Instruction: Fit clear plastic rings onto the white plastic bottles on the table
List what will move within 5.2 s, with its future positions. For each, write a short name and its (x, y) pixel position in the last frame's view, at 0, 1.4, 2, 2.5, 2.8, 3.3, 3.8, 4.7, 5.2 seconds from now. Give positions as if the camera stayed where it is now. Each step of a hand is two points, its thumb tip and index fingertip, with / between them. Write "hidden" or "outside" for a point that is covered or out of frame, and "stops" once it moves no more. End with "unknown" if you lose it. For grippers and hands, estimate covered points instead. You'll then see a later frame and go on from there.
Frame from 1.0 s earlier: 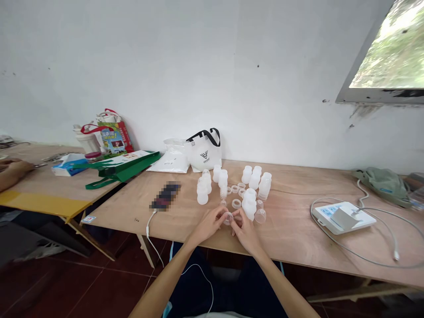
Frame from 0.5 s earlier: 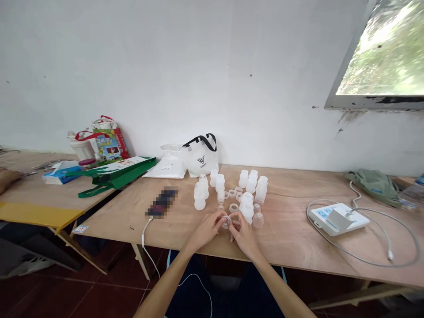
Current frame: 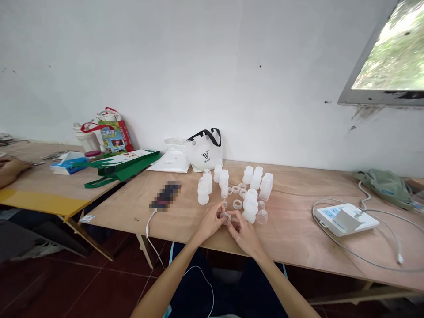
clear plastic ring with nipple: (227, 217) (226, 218) (228, 212) (228, 212) (229, 210) (230, 209) (227, 200) (224, 199) (225, 206)
white plastic bottle: (250, 210) (250, 210) (250, 210) (250, 210) (250, 210) (250, 210) (250, 207) (246, 212) (243, 216)
left hand: (229, 217)/(225, 216) (229, 213)/(224, 216) (229, 209)/(226, 200) (230, 208)/(228, 211) (230, 208)/(229, 206) (229, 206)/(234, 203) (226, 204)/(225, 188) (228, 206)/(224, 196) (232, 208)/(226, 202)
right hand: (228, 223)/(225, 216) (227, 219)/(225, 217) (229, 215)/(232, 218) (229, 216)/(231, 219) (229, 215)/(230, 217) (231, 215)/(230, 215) (243, 209)/(245, 212) unknown

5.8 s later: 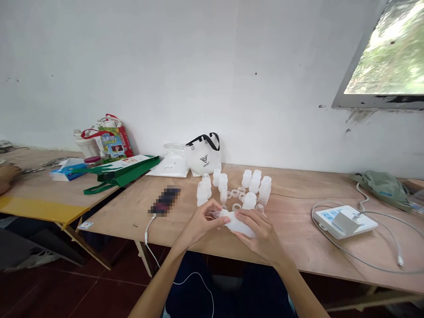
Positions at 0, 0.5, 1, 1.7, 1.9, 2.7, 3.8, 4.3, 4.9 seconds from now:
clear plastic ring with nipple: (223, 216) (225, 217) (221, 220) (224, 213) (221, 217) (224, 213) (245, 219) (249, 214) (228, 213)
white plastic bottle: (240, 225) (244, 225) (238, 226) (242, 221) (236, 221) (241, 222) (256, 233) (262, 219) (243, 222)
clear plastic dome cap: (262, 220) (262, 220) (262, 220) hidden hidden hidden (235, 224) (212, 197) (221, 208)
left hand: (231, 220)/(221, 214) (234, 217)/(224, 217) (230, 212)/(220, 220) (229, 212)/(223, 212) (225, 205)/(216, 222) (227, 223)/(227, 206) (242, 235)/(240, 218) (213, 198)/(209, 194) (230, 211)/(226, 205)
right hand: (237, 228)/(233, 216) (241, 223)/(238, 216) (235, 231)/(229, 230) (234, 226)/(235, 209) (236, 225)/(231, 219) (236, 224)/(234, 212) (252, 236)/(247, 224) (256, 225)/(254, 213) (241, 223)/(236, 211)

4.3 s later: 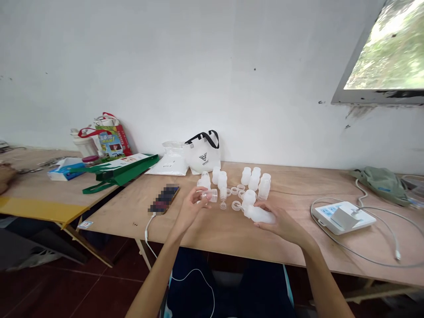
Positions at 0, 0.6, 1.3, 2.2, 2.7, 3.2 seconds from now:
clear plastic ring with nipple: (248, 211) (228, 210) (228, 206) (222, 211) (198, 200) (201, 194)
white plastic bottle: (262, 216) (243, 219) (240, 222) (230, 229) (199, 211) (201, 205)
clear plastic dome cap: (211, 195) (221, 206) (223, 202) (219, 204) (197, 197) (201, 190)
left hand: (212, 195)/(209, 192) (229, 209)/(226, 203) (227, 209)/(227, 193) (227, 210)/(220, 194) (201, 205)/(197, 195) (204, 203)/(195, 187)
right hand: (255, 222)/(253, 210) (241, 220)/(235, 209) (234, 220)/(237, 208) (228, 220)/(230, 217) (235, 219)/(232, 217) (234, 224)/(232, 224)

